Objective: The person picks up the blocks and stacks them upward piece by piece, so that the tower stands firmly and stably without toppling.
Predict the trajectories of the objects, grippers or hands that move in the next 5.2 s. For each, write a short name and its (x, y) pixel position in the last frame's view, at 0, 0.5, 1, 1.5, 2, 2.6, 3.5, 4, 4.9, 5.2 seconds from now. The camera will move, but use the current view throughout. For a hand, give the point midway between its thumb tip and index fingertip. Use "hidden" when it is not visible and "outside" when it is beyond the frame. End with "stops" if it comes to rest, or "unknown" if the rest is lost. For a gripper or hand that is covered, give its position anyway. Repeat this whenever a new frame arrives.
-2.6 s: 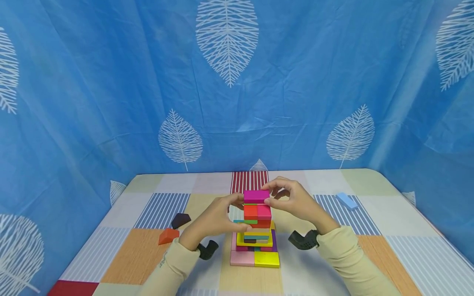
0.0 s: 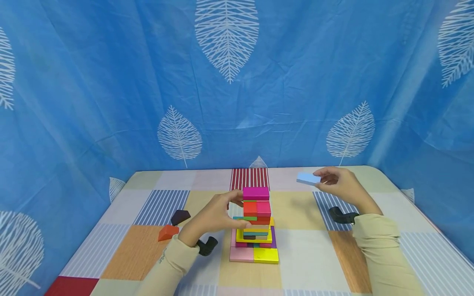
light blue rectangular block: (309, 178) (295, 176) (278, 187) (260, 205) stops
dark purple roof-shaped block: (180, 217) (180, 217) (180, 217) (180, 217) (180, 217) (180, 217) (180, 217) (182, 213) (225, 181) (245, 186)
left hand: (251, 212) (251, 212) (252, 212) (252, 212) (253, 211) (251, 197) (188, 204) (175, 219) (223, 181) (242, 185)
right hand: (318, 181) (307, 178) (289, 189) (273, 207) (270, 207) (269, 200) (266, 200) stops

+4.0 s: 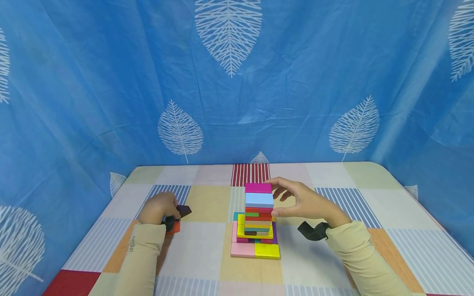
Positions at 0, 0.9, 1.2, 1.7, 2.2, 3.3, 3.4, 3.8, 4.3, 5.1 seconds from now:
dark purple roof-shaped block: (183, 210) (227, 179) (247, 184) (258, 186) stops
orange roof-shaped block: (175, 228) (175, 228) (175, 228) (175, 228) (175, 228) (175, 228) (172, 229) (182, 224) (216, 202) (260, 203)
left hand: (176, 216) (224, 178) (244, 182) (257, 185) (258, 184) (170, 221) (167, 226) (179, 223) (211, 198) (255, 199)

